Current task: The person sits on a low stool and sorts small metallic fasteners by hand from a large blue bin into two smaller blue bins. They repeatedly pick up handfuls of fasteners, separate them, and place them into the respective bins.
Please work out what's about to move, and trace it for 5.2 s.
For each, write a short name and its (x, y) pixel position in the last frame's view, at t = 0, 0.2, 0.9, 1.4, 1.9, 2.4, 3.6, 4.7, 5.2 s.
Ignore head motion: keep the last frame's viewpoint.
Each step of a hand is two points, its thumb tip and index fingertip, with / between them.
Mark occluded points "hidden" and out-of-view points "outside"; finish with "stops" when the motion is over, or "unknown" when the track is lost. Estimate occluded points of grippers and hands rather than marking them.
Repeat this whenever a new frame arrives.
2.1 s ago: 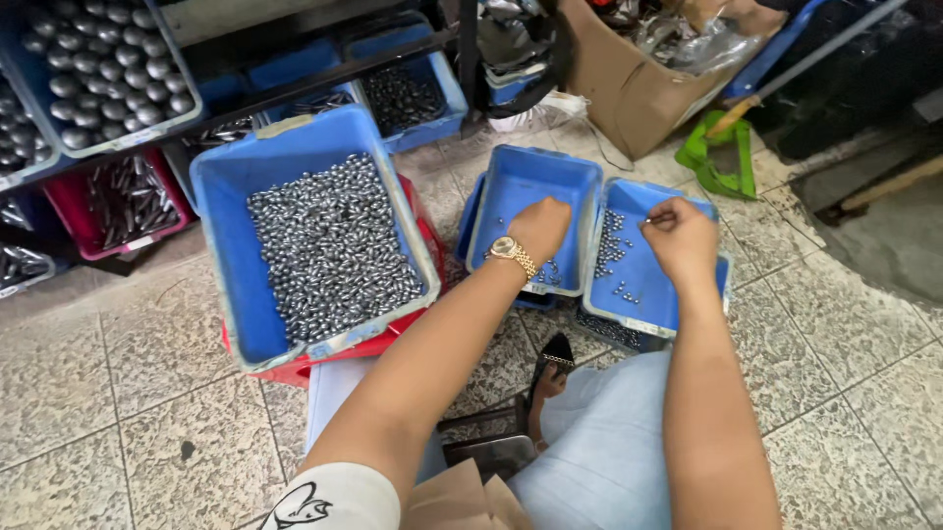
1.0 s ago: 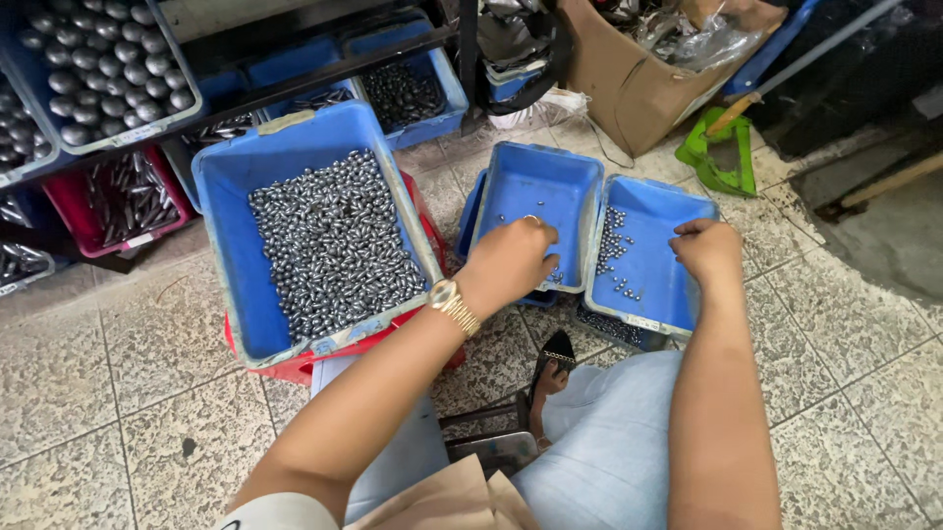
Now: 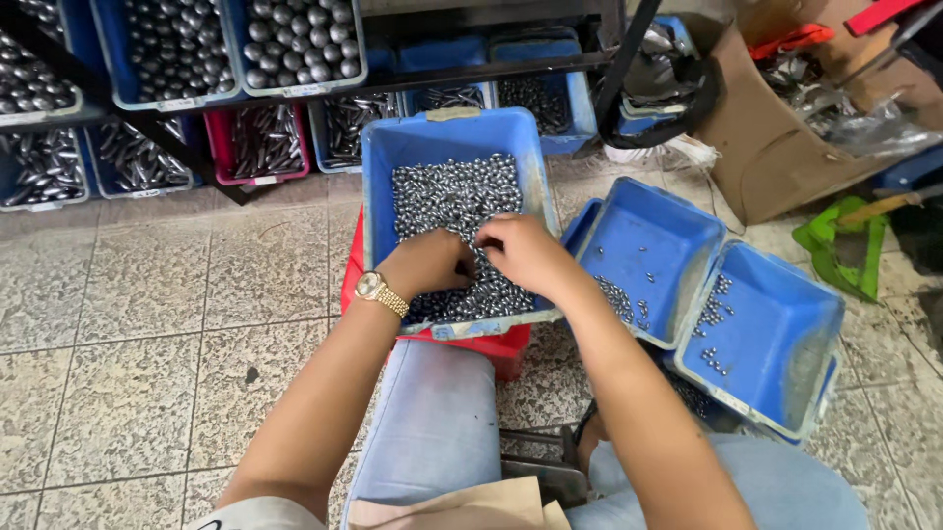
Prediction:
left hand: (467, 283)/(467, 276) (447, 260)/(445, 253) (455, 276)/(460, 274) (464, 274)/(460, 273) (448, 227)/(449, 213) (452, 226)/(450, 212) (671, 242)/(668, 235) (752, 308)/(745, 300) (518, 225)/(520, 216)
right hand: (488, 247)/(477, 245) (476, 267)/(468, 269) (486, 269)/(474, 265) (489, 257)/(479, 251) (482, 267)/(473, 254) (462, 265)/(461, 258) (702, 262)/(703, 254) (783, 282)/(785, 271) (621, 271)/(617, 263)

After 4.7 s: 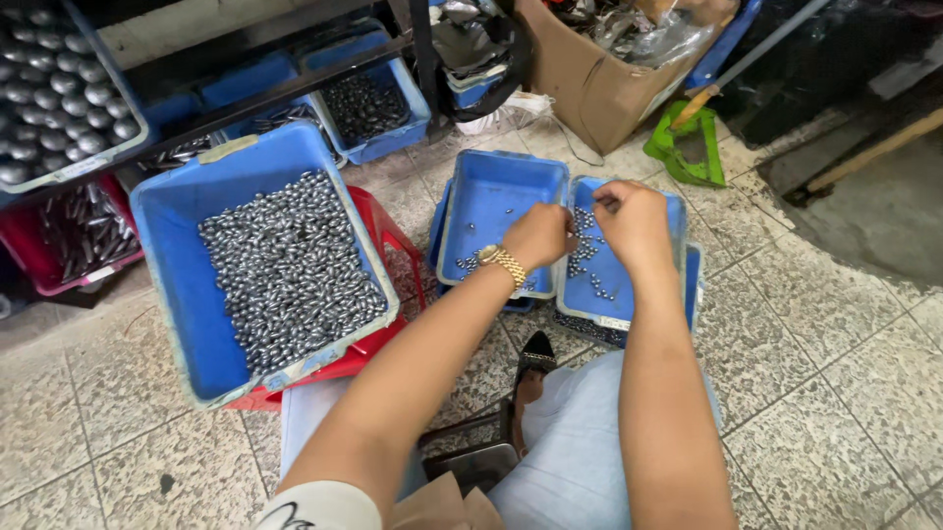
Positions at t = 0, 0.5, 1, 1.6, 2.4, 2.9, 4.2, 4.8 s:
small silver metal bead: hidden hidden hidden hidden (331, 216) (478, 194) (629, 200) hidden
left hand: (574, 242)/(570, 235) (300, 248)/(304, 236) (282, 276)/(274, 273) (270, 272)/(269, 260) (328, 224)/(322, 203) (481, 199)/(472, 181) (496, 225)/(495, 221) (492, 227)/(489, 222)
right hand: (595, 208)/(593, 198) (429, 255)/(420, 248) (301, 261)/(287, 261) (314, 289)/(311, 276) (339, 224)/(323, 209) (484, 200)/(477, 183) (626, 206)/(626, 194) (654, 228)/(652, 215)

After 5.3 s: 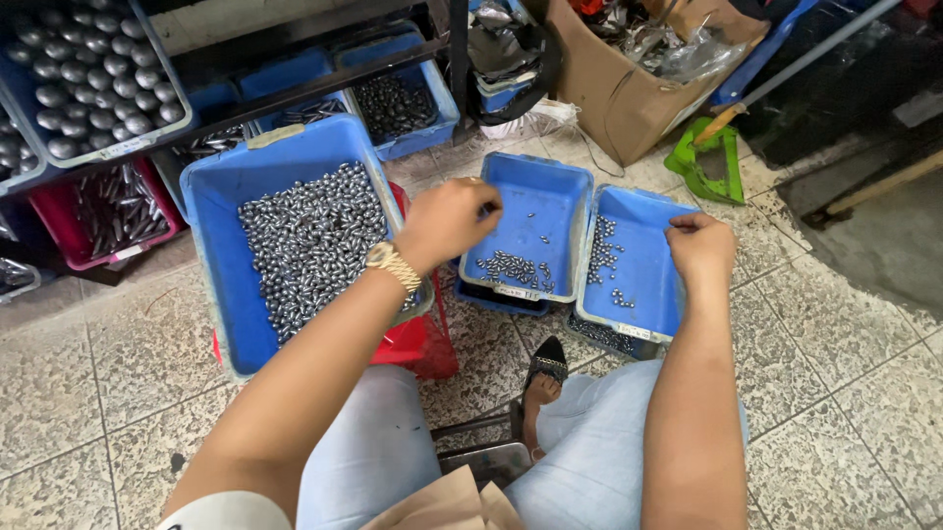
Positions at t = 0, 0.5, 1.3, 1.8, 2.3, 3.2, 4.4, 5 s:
small silver metal bead: hidden hidden hidden hidden hidden (381, 212) (680, 236) hidden
left hand: (496, 217)/(496, 212) (335, 233)/(340, 224) (330, 263)/(329, 258) (332, 254)/(332, 243) (348, 264)/(340, 253) (382, 217)/(381, 199) (519, 226)/(519, 228) (519, 226)/(519, 219)
right hand: (670, 235)/(669, 225) (543, 215)/(533, 205) (361, 222)/(359, 223) (351, 219)/(356, 230) (345, 234)/(353, 246) (387, 215)/(385, 207) (680, 241)/(677, 229) (679, 234)/(682, 223)

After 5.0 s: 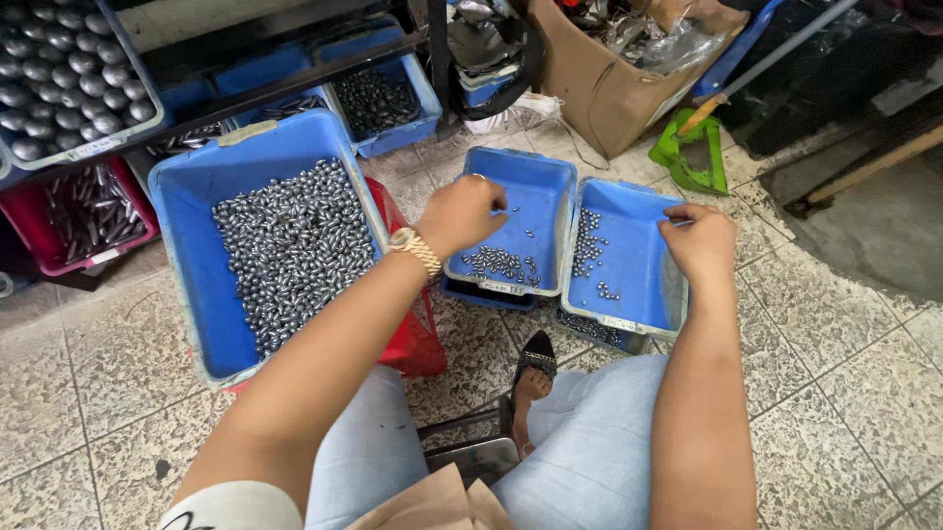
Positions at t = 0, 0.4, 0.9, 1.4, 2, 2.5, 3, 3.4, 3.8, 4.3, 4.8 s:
left hand: (501, 219)/(501, 212) (370, 208)/(378, 195) (306, 233)/(311, 226) (320, 215)/(322, 209) (315, 211)/(316, 212) (314, 235)/(318, 226) (309, 216)/(305, 188) (300, 199)/(298, 184) (311, 200)/(305, 188) (303, 201)/(302, 189) (295, 196)/(295, 190)
right hand: (663, 224)/(666, 213) (636, 218)/(636, 207) (382, 231)/(362, 216) (337, 198)/(338, 205) (325, 209)/(337, 211) (340, 226)/(344, 233) (307, 200)/(295, 186) (302, 194)/(287, 179) stops

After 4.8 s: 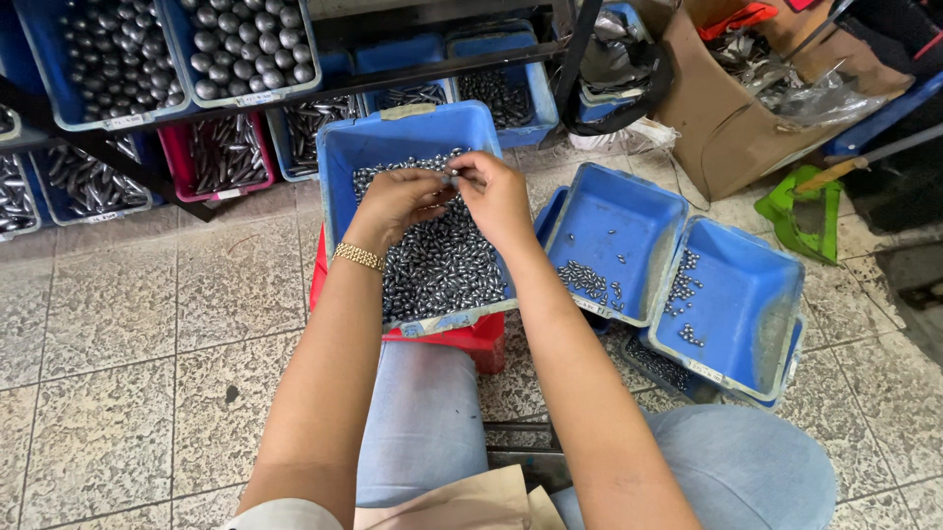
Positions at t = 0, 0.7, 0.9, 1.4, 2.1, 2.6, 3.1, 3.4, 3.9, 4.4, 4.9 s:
small silver metal bead: (452, 175) (446, 181) (446, 181) (488, 204) (756, 250) (767, 258) (798, 274) (806, 280) (806, 276) (786, 267) hidden
left hand: (451, 182)/(446, 176) (453, 196)/(447, 187) (449, 194)/(444, 188) (467, 190)/(471, 179) (643, 240)/(648, 239) (622, 213)/(631, 203) (623, 220)/(630, 211) (625, 221)/(631, 213) (626, 223)/(631, 217) (643, 213)/(655, 206) (538, 205)/(549, 195)
right hand: (459, 179)/(451, 162) (449, 185)/(444, 172) (450, 184)/(443, 172) (491, 212)/(486, 197) (753, 258)/(760, 244) (764, 265)/(770, 252) (792, 282)/(798, 269) (803, 289)/(810, 275) (803, 286)/(811, 272) (781, 274)/(789, 263) (663, 258)/(653, 243)

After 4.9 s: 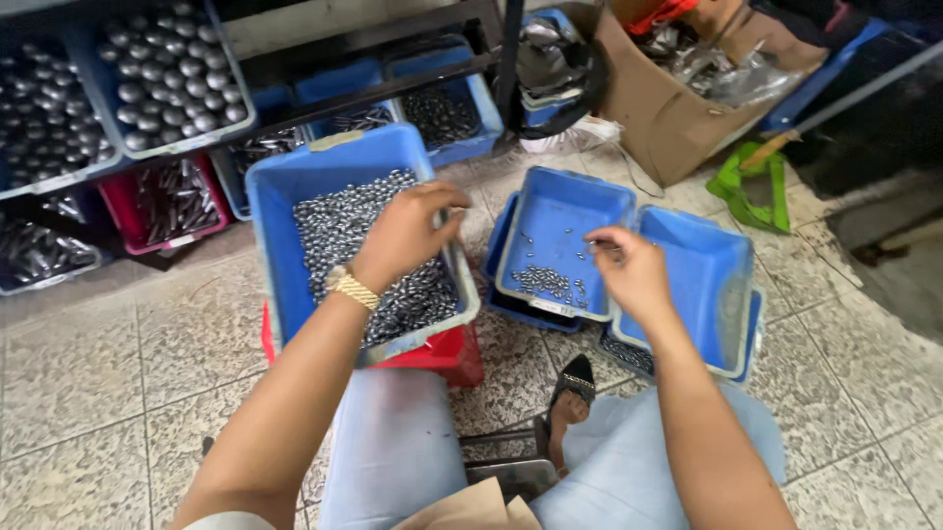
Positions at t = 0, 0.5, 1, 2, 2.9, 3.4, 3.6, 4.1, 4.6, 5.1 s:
left hand: (461, 218)/(471, 207) (393, 280)/(390, 269) (395, 288)/(381, 277) (387, 278)/(375, 268) (444, 243)/(454, 220) (569, 260)/(569, 247) (572, 258)/(572, 247) (570, 244)/(571, 237) (576, 220)/(574, 217) (571, 216)/(576, 211)
right hand: (599, 253)/(587, 240) (428, 245)/(415, 242) (400, 269)/(392, 268) (396, 279)/(388, 268) (720, 232)/(729, 213) (757, 253)/(768, 246) (745, 251)/(753, 244) stops

